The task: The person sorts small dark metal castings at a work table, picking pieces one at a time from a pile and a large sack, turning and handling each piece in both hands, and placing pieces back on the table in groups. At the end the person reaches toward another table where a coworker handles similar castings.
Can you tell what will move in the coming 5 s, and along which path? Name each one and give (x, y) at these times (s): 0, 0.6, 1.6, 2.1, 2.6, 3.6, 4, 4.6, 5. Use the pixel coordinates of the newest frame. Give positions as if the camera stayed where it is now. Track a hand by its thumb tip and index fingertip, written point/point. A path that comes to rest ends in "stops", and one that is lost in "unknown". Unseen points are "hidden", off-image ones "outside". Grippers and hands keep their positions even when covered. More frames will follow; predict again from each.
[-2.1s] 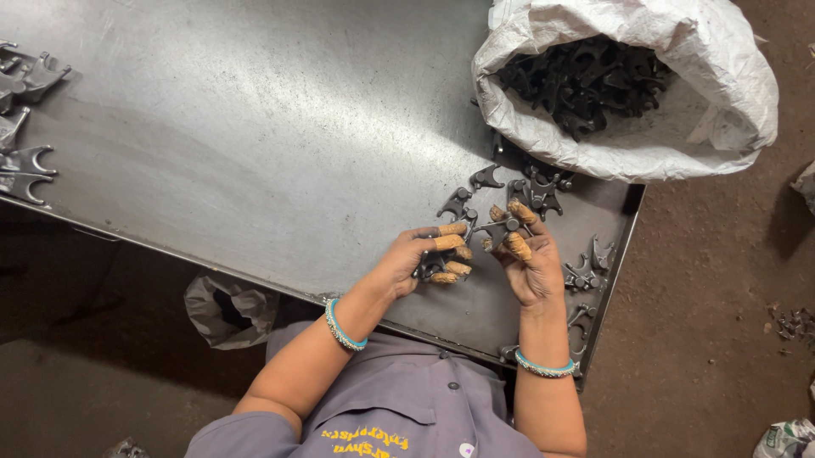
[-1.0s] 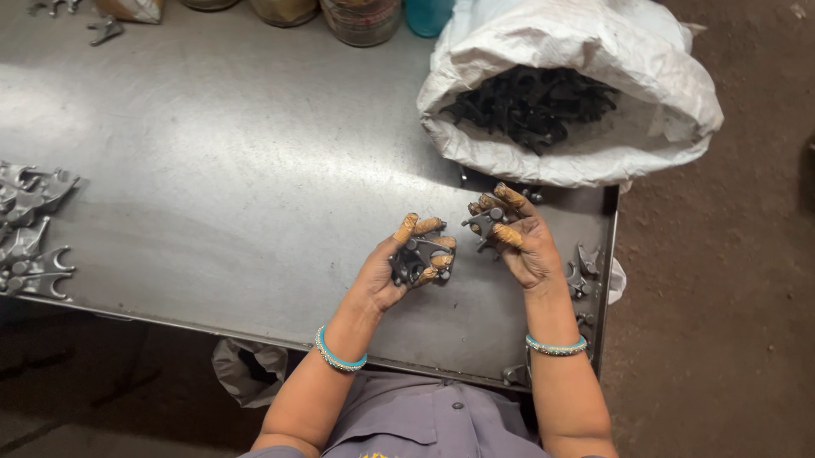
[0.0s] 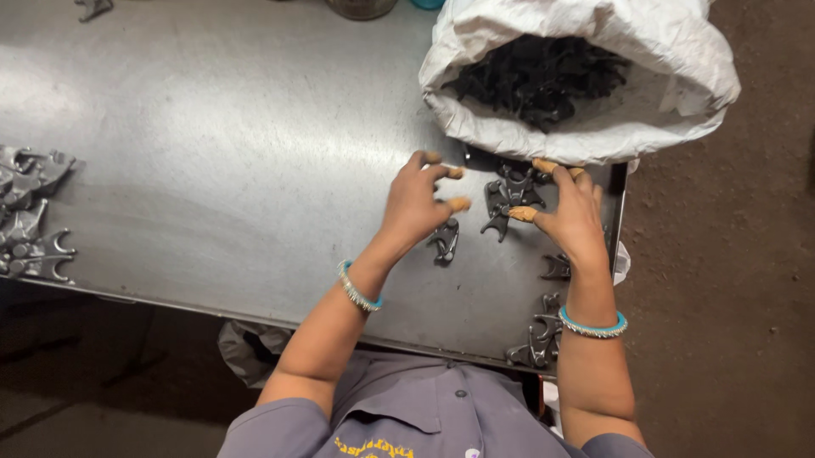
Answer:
dark forked metal casting: (497, 224) (477, 248) (462, 272) (475, 274) (453, 265) (427, 263) (443, 275) (414, 266) (423, 271)
dark forked metal casting: hidden hidden (489, 238) (489, 238) (489, 238) (489, 267) (445, 278) (418, 268) (426, 271)
dark forked metal casting: hidden hidden (485, 220) (485, 220) (485, 220) (485, 220) (485, 220) (510, 244) (503, 244)
dark forked metal casting: (446, 244) (444, 227) (433, 216) stops
left hand: (472, 206)/(461, 166) (444, 255)/(447, 203) (424, 256)/(420, 239) (450, 276)/(451, 250) (441, 252)/(451, 246) (432, 243)/(448, 244) (444, 241)/(471, 252) (421, 231)/(440, 228) (431, 236)/(450, 233)
right hand: (532, 216)/(553, 167) (478, 256)/(487, 212) (455, 285)/(459, 258) (493, 277)/(496, 247) (480, 278)/(478, 262) (491, 276)/(500, 253) (495, 250)/(514, 224) (540, 248)/(529, 236) (530, 250)/(515, 238)

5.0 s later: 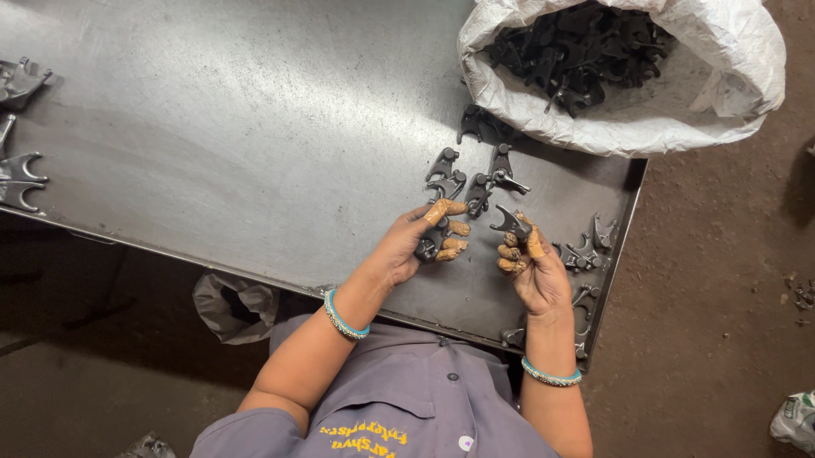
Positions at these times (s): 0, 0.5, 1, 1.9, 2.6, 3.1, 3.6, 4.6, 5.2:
dark forked metal casting: (429, 243) (440, 251) (415, 216) (437, 242) (574, 59) hidden hidden hidden hidden
dark forked metal casting: (513, 225) (446, 249) hidden hidden hidden hidden hidden hidden hidden
dark forked metal casting: (478, 196) (478, 196) (482, 195) (473, 237) (583, 59) hidden hidden hidden hidden
dark forked metal casting: hidden hidden hidden (477, 190) (491, 185) (495, 214) (448, 243) (449, 233) (447, 243)
dark forked metal casting: (511, 182) (511, 182) (511, 182) (511, 182) (511, 182) (511, 182) (511, 182) (514, 232) (507, 235)
left hand: (440, 208)/(459, 208) (447, 209)/(469, 217) (424, 202)/(427, 186) (446, 212)/(461, 210) (584, 17)/outside (463, 148)/(461, 124) (441, 214)/(455, 215) (455, 203)/(452, 179) (448, 213)/(459, 202)
right hand: (534, 235)/(520, 221) (483, 230)/(495, 212) (478, 213)/(512, 186) (499, 232)/(479, 225) (471, 208)/(476, 185) (481, 227)/(498, 201) (477, 222)/(489, 196) (535, 240)/(518, 226) (525, 242)/(515, 231)

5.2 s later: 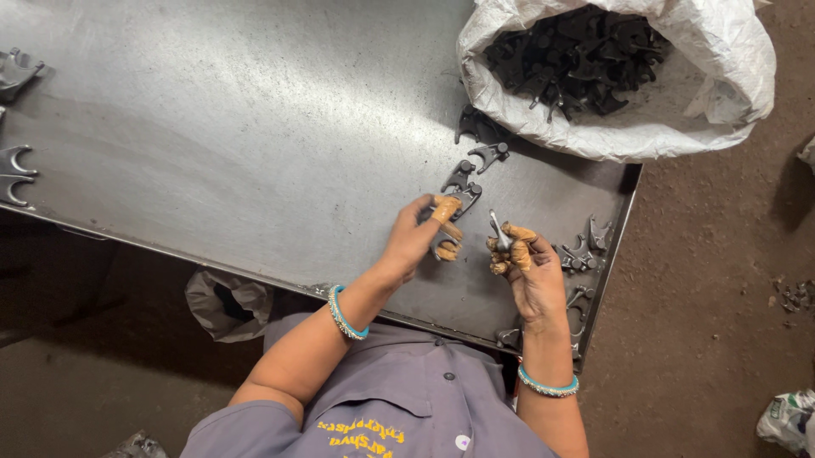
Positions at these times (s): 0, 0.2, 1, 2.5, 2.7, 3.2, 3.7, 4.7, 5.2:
white woven sack of castings: (616, 69) (616, 69) (616, 69) (616, 69) (616, 69) (616, 69) (616, 69) (616, 69) (629, 25)
dark forked metal casting: (442, 243) (439, 249) (432, 241) (402, 226) (406, 227) hidden hidden hidden hidden
dark forked metal casting: (502, 235) (449, 244) hidden hidden hidden hidden hidden hidden hidden
dark forked metal casting: (465, 198) (465, 198) (506, 226) (421, 204) (423, 203) (428, 233) (392, 218) hidden hidden
dark forked metal casting: (458, 176) (458, 176) (458, 176) (464, 181) (478, 194) (454, 221) (413, 198) hidden hidden
dark forked metal casting: hidden hidden (465, 208) (461, 222) (461, 222) (461, 222) (479, 216) (632, 119) hidden
left hand: (444, 213)/(455, 202) (443, 212)/(463, 217) (454, 222)/(452, 205) (411, 188)/(426, 186) (414, 185)/(430, 188) (436, 193)/(455, 199) (396, 173)/(420, 181) (598, 98)/(578, 41) (562, 67)/(572, 54)
right hand: (519, 243)/(509, 232) (485, 239)/(491, 215) (522, 234)/(523, 209) (460, 189)/(471, 166) (483, 205)/(497, 175) (478, 217)/(484, 192) (466, 223)/(481, 199) (591, 126)/(608, 110) (533, 152)/(556, 129)

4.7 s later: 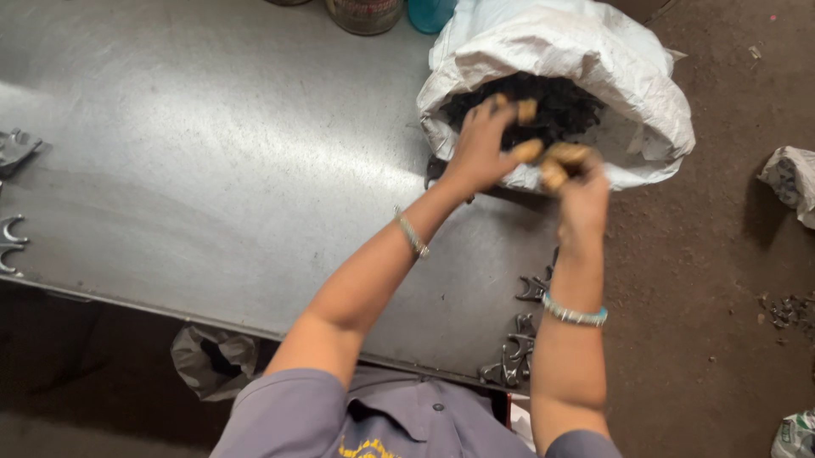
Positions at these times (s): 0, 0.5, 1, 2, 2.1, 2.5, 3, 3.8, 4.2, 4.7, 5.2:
white woven sack of castings: (556, 99) (560, 85) (566, 73) (569, 77) (569, 77) (566, 76) (549, 115) stops
dark forked metal casting: hidden (524, 186) (457, 217) (435, 240) (435, 240) (435, 240) (436, 235) (457, 267) (413, 256) (354, 213) (363, 231)
dark forked metal casting: hidden hidden hidden hidden hidden hidden hidden hidden hidden (458, 238) (471, 257)
dark forked metal casting: hidden hidden hidden hidden hidden hidden hidden (363, 176) (363, 176) (369, 176) (391, 194)
dark forked metal casting: hidden hidden hidden (408, 65) (413, 60) (382, 130) (406, 173) stops
left hand: (546, 144)/(523, 98) (513, 119)/(520, 108) (542, 81)/(513, 75) (529, 87)/(518, 65) (526, 83)/(520, 64) (535, 84)/(521, 72) (422, 183)/(423, 151) (409, 255)/(390, 205) (402, 238)/(415, 238) (367, 198)/(364, 171) (383, 223)/(379, 196)
right hand: (546, 167)/(559, 153) (499, 193)/(519, 170) (432, 243)/(441, 227) (363, 88)/(396, 41) (367, 80)/(406, 44) (384, 153)/(387, 122) (428, 252)/(445, 218) (466, 279)/(476, 254) (435, 252)/(437, 234) (449, 257)/(453, 241) (491, 261)/(476, 252)

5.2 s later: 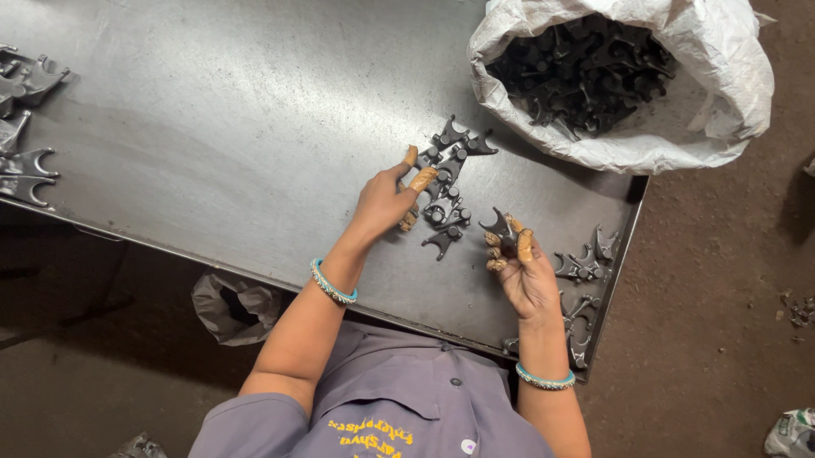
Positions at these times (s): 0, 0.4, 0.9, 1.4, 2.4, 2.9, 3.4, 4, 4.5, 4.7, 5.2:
dark forked metal casting: (443, 239) (443, 239) (443, 239) (443, 239) (443, 239) (443, 239) (443, 239) (443, 239) (461, 262) (468, 259) (499, 232)
dark forked metal casting: (397, 196) (404, 212) (413, 234) (420, 222) (440, 235) (435, 233) (394, 179) (394, 181) (406, 196) (409, 204) (414, 213)
dark forked metal casting: (503, 232) (498, 235) (420, 227) hidden hidden hidden hidden hidden hidden hidden hidden
dark forked metal casting: (427, 159) (429, 172) (424, 172) (424, 172) (424, 172) (424, 172) (424, 172) (424, 172) (425, 172) (431, 177) (441, 184)
dark forked metal casting: hidden hidden (467, 220) (501, 235) (492, 244) (490, 248) (652, 343) hidden hidden hidden hidden
left hand: (415, 190)/(412, 160) (416, 204)/(415, 177) (427, 206)/(435, 209) (440, 229)/(444, 217) (462, 238)/(461, 240) (457, 240)/(457, 240) (410, 194)/(394, 162) (416, 193)/(405, 167) (423, 203)/(409, 168) (429, 210)/(417, 181) (440, 217)/(428, 188)
right hand: (524, 237)/(508, 227) (522, 237)/(506, 229) (470, 233)/(478, 202) (498, 250)/(511, 224) (516, 239)/(496, 235) (513, 244)/(498, 239) (668, 327)/(669, 329) (616, 405)/(628, 405) (462, 261)/(449, 245) (471, 263)/(468, 244) (516, 237)/(501, 224)

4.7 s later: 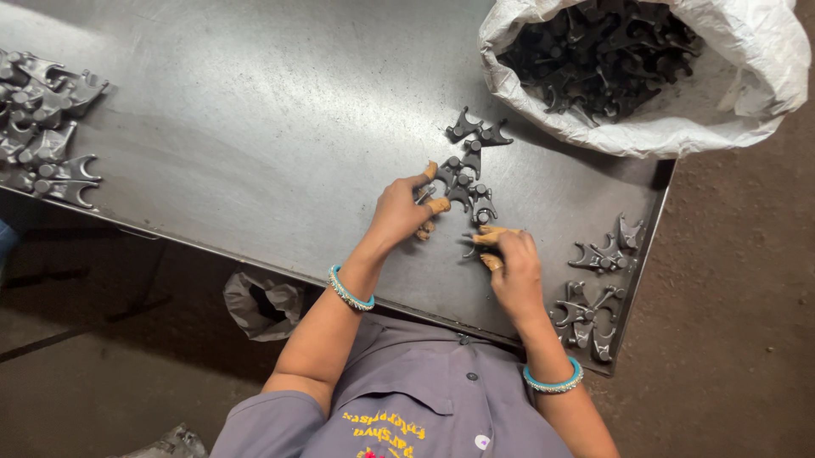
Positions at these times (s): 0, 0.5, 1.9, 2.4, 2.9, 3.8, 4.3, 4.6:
dark forked metal casting: (478, 248) (511, 224) (519, 240) (519, 238) (527, 239) (689, 403) hidden hidden
dark forked metal casting: (424, 198) (429, 208) (426, 209) (450, 231) (445, 227) (412, 205) (416, 202) (427, 205)
left hand: (446, 205)/(434, 176) (457, 212)/(445, 183) (444, 200)/(449, 194) (469, 225)/(478, 218) (462, 220)/(471, 215) (436, 201)/(441, 192) (436, 197)/(444, 189) (445, 189)/(455, 177)
right hand: (491, 258)/(486, 238) (536, 231)/(521, 217) (542, 240)/(535, 228) (526, 255)/(533, 240) (550, 250)/(531, 229) (671, 394)/(680, 387) (647, 408)/(653, 411) (545, 249)/(561, 225)

